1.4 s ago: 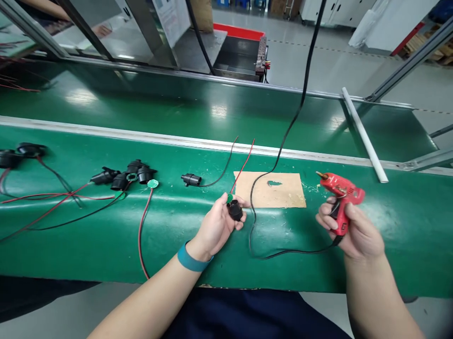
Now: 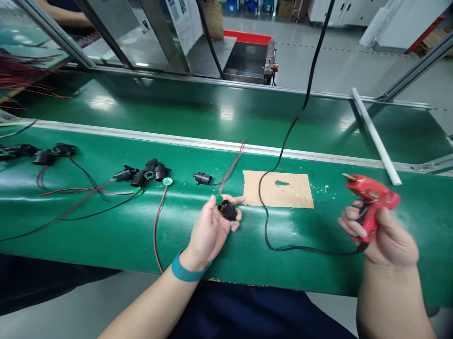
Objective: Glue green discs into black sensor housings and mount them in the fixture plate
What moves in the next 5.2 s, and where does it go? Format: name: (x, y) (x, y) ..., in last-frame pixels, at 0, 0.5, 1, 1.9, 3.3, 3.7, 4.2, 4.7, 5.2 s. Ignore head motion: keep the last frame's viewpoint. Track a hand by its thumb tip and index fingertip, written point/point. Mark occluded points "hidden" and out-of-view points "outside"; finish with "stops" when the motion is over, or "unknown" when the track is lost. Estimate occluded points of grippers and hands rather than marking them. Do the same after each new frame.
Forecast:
red hot glue gun: (372, 196) (324, 210) (281, 226) (264, 217) (333, 201) stops
black housing with wired green disc: (228, 210) (239, 230) (244, 238) (233, 230) (224, 234) (214, 250) (189, 265) (179, 262) (187, 260)
left hand: (214, 195)/(232, 202) (230, 210)/(246, 221) (237, 214)/(259, 228) (226, 208)/(247, 220) (216, 213)/(240, 214) (207, 230)/(233, 227) (182, 242)/(214, 238) (175, 240)/(205, 239) (189, 254)/(207, 240)
right hand: (378, 208)/(355, 206) (326, 223)/(310, 224) (286, 242)/(283, 250) (265, 230)/(259, 227) (330, 202)/(327, 214) (265, 221)/(261, 206) (286, 159)/(289, 163) (199, 224)/(188, 208) (197, 257)/(208, 261)

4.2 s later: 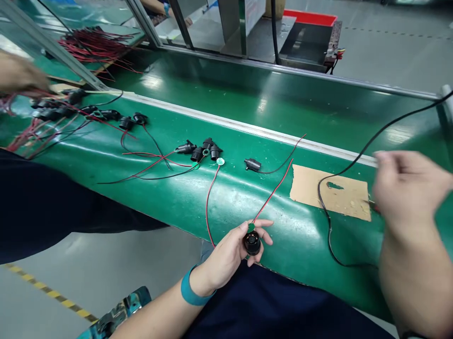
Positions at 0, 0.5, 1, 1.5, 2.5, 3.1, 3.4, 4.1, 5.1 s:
black housing with wired green disc: (252, 243) (244, 238) (250, 239) (257, 245) (259, 244) (273, 239) (274, 235) (272, 241) (251, 212)
left hand: (249, 220)/(272, 224) (242, 217)/(264, 223) (252, 233)/(264, 225) (259, 247)/(265, 250) (263, 247)/(268, 240) (276, 233)/(278, 233) (282, 235)/(279, 231) (277, 237)/(277, 240) (259, 215)/(257, 208)
right hand: (370, 161)/(367, 165) (270, 208)/(259, 191) (265, 238)/(269, 245) (271, 247)/(277, 258) (289, 267)/(290, 259) (274, 244)/(273, 233) (278, 242)/(277, 234) (271, 245)/(273, 239) (278, 225)/(283, 197)

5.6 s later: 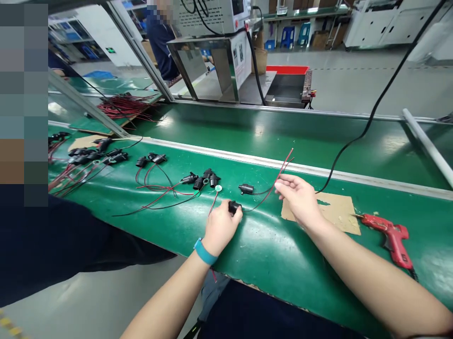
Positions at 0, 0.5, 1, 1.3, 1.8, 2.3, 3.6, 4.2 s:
red hot glue gun: (391, 232) (391, 232) (391, 232) (391, 232) (391, 232) (391, 232) (389, 229) (412, 229)
black housing with wired green disc: (234, 207) (238, 195) stops
black housing with wired green disc: (189, 178) (189, 178) (187, 179) (140, 166) (237, 231) (262, 271) hidden (289, 222)
left hand: (237, 208)/(233, 204) (200, 186)/(203, 179) (186, 185)/(193, 176) (152, 172)/(142, 162) (239, 235)/(238, 221) (272, 287)/(272, 265) unknown
right hand: (275, 183)/(278, 178) (270, 250)/(264, 247) (267, 244)/(263, 244) (266, 249)/(262, 244) (253, 243)/(257, 245) (267, 261)/(267, 271) (377, 236)/(401, 236) (410, 235)/(406, 245)

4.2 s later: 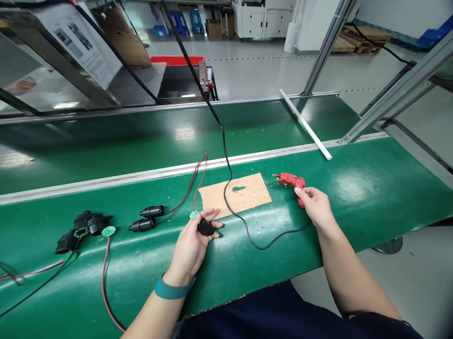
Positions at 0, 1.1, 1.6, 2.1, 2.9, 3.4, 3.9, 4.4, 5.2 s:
red hot glue gun: (294, 183) (227, 230) (223, 236) (225, 236) (222, 239) (215, 247) (265, 201) (271, 190) (271, 190)
black housing with wired green disc: (205, 227) (177, 277) (175, 280) (178, 277) (184, 275) (188, 272) (181, 275) (163, 299) (131, 308)
left hand: (203, 211)/(212, 209) (173, 249)/(203, 268) (174, 251)/(201, 273) (176, 250)/(204, 269) (175, 251)/(204, 234) (178, 252)/(203, 235) (173, 252)/(202, 237) (157, 275)/(190, 253) (130, 288)/(166, 263)
right hand: (295, 188)/(299, 194) (224, 247)/(232, 253) (221, 252)/(234, 258) (225, 251)/(240, 257) (223, 255)/(225, 253) (217, 262)/(206, 251) (269, 204)/(263, 216) unknown

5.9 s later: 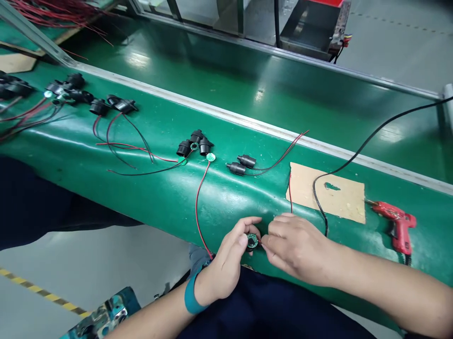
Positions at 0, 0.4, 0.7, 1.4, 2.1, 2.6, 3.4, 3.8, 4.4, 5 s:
black housing with wired green disc: (251, 242) (255, 257) (258, 262) (259, 259) (271, 247) (269, 247) (271, 254) (236, 224) (225, 186) (225, 186)
left hand: (243, 232)/(260, 222) (257, 259)/(265, 234) (260, 263)/(269, 245) (270, 264)/(269, 238) (276, 245)/(274, 240) (278, 247)/(273, 244) (280, 257)/(272, 251) (241, 228)/(238, 215) (194, 159)/(198, 152) (203, 158)/(210, 156)
right hand: (265, 246)/(270, 252) (268, 263)/(278, 271) (268, 268)/(279, 276) (266, 282)/(267, 252) (271, 249)/(266, 245) (270, 248)/(265, 241) (265, 257)/(264, 253) (276, 211)/(276, 186) (263, 228)/(260, 225) (263, 224)/(259, 224)

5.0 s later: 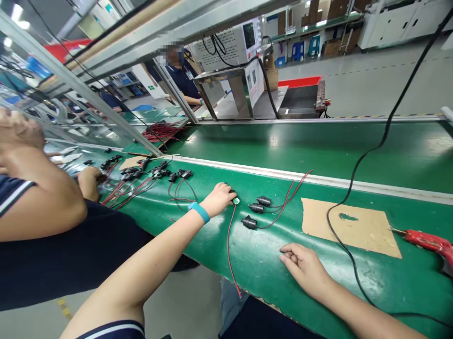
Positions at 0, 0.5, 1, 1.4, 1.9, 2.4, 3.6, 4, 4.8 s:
black housing with wired green disc: (231, 194) (230, 214) (288, 295) (287, 299) (288, 298) (289, 299) (257, 243) (309, 250) (309, 249)
left hand: (232, 202)/(237, 200) (241, 220)/(241, 210) (293, 303)/(293, 293) (290, 295)/(299, 300) (289, 292)/(297, 309) (293, 292)/(299, 312) (245, 220)/(263, 236) (299, 229)/(311, 240) (302, 227)/(315, 239)
right hand: (283, 256)/(281, 257) (247, 269)/(246, 236) (293, 287)/(289, 289) (293, 287)/(288, 295) (295, 289)/(292, 297) (293, 291)/(292, 300) unknown

